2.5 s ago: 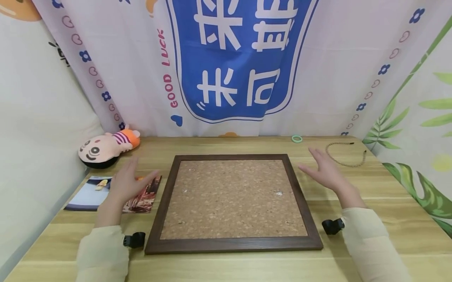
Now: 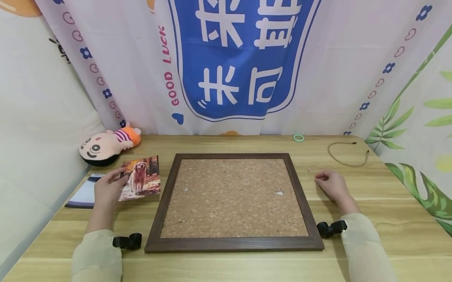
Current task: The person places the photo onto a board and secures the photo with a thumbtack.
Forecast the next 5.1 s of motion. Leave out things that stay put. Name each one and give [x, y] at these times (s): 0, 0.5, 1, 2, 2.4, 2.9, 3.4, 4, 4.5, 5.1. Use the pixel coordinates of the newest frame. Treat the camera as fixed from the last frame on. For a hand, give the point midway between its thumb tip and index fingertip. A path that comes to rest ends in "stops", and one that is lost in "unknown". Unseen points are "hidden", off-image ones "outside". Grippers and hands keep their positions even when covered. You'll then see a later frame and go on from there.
dog photo: [140, 179] [158, 164] [202, 163] [259, 160] [269, 165] [271, 173] [272, 174] [272, 174] [274, 174] hidden
pink thumbtack: hidden hidden hidden [279, 139] [278, 142] [279, 150] [277, 157] hidden hidden hidden
left hand: [121, 171] [142, 156] [186, 152] [239, 153] [249, 160] [253, 168] [253, 170] [254, 171] [258, 172] unknown
right hand: [310, 178] [309, 173] [298, 163] [271, 138] [270, 141] [271, 149] [270, 154] [271, 158] [270, 157] [265, 157]

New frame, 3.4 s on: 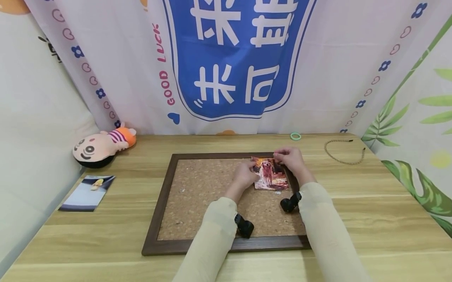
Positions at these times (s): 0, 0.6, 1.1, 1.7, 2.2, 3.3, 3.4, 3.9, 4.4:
right hand: [268, 153] [268, 157] [267, 156] [262, 156] [261, 158] stops

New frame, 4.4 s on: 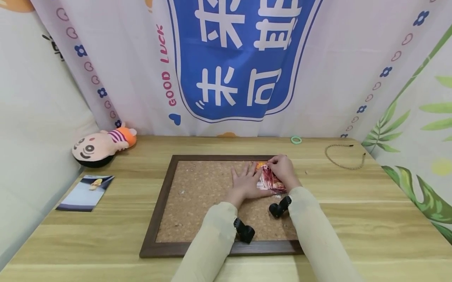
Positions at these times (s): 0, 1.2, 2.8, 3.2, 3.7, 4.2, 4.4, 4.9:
blue photo with yellow figure: [85, 193] [85, 193] [91, 190] [92, 190] [103, 197] [109, 193] [112, 192] [134, 173]
pale purple thumbtack: [306, 172] [306, 172] [306, 172] [306, 173] [307, 172] [309, 171] [313, 168] [310, 159]
right hand: [261, 164] [262, 158] [304, 170] [301, 173] [301, 171] [302, 169] [306, 167] [303, 157]

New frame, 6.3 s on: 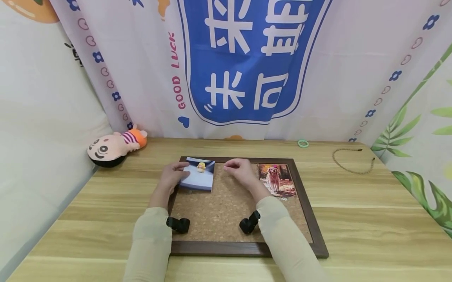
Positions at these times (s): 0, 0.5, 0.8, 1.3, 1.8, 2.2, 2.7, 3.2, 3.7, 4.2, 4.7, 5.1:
pale purple thumbtack: [225, 167] [213, 176] [213, 177] [212, 177] [212, 177] [213, 177] [212, 173] [204, 162] [204, 162] hidden hidden hidden
left hand: [183, 168] [184, 172] [184, 172] [185, 173] [186, 173] [188, 174] [196, 175] unknown
right hand: [218, 167] [207, 177] [207, 179] [207, 180] [207, 178] [207, 179] [205, 173] [197, 162] stops

